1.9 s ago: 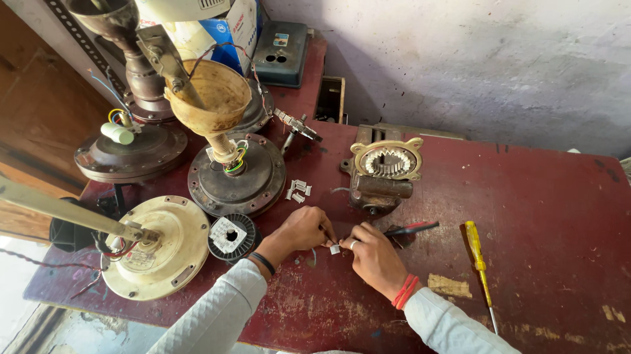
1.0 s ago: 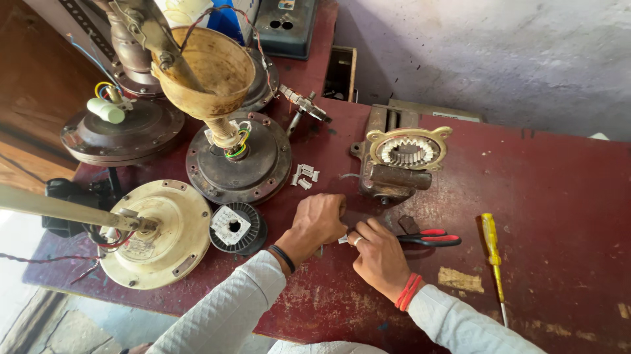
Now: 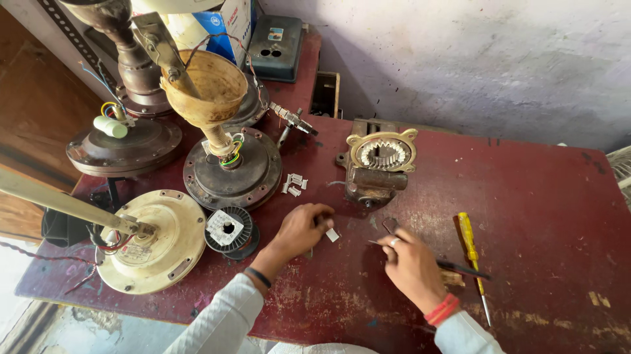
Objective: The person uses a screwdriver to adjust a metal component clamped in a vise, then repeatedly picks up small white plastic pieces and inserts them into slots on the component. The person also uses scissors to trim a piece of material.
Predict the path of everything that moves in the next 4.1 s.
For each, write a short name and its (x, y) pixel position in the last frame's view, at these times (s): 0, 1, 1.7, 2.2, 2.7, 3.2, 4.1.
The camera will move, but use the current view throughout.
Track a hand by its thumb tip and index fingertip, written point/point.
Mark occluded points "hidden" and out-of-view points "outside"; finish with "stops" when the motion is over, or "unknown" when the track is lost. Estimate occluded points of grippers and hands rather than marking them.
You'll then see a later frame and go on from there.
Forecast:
small white plastic piece: (332, 235) (372, 222) (377, 209) (375, 213) (375, 215) (378, 176) (374, 175)
red and black scissors: (452, 266) (455, 282) stops
left hand: (331, 225)/(330, 215) (370, 226)/(372, 217) (372, 217)/(375, 207) (373, 217)/(368, 206) (368, 216)/(365, 198) (347, 220)/(345, 210) (348, 225)/(347, 219)
right hand: (390, 252)/(383, 246) (377, 233)/(373, 220) (383, 218)/(380, 211) (384, 220)/(386, 212) (377, 224)/(377, 214) (379, 182)/(382, 181) (374, 180)/(380, 179)

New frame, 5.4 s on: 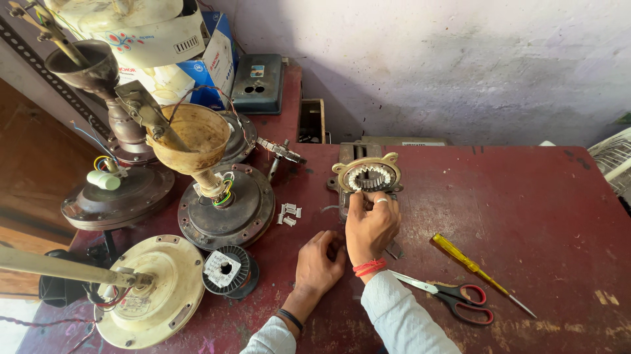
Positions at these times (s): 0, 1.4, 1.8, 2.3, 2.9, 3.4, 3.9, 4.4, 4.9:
left hand: (342, 250)/(339, 239) (360, 221)/(354, 187) (362, 221)/(353, 188) (357, 212)/(354, 188) (358, 208)/(354, 188) (355, 193)/(337, 182) (361, 194)/(347, 183) (360, 189)/(344, 177) (347, 190)/(346, 170)
right hand: (357, 192)/(362, 200) (356, 203)/(356, 191) (355, 205)/(358, 190) (363, 207)/(359, 189) (360, 213)/(358, 188) (366, 209)/(369, 191) (369, 211)/(369, 195) (366, 216)/(368, 194) (358, 194)/(361, 191)

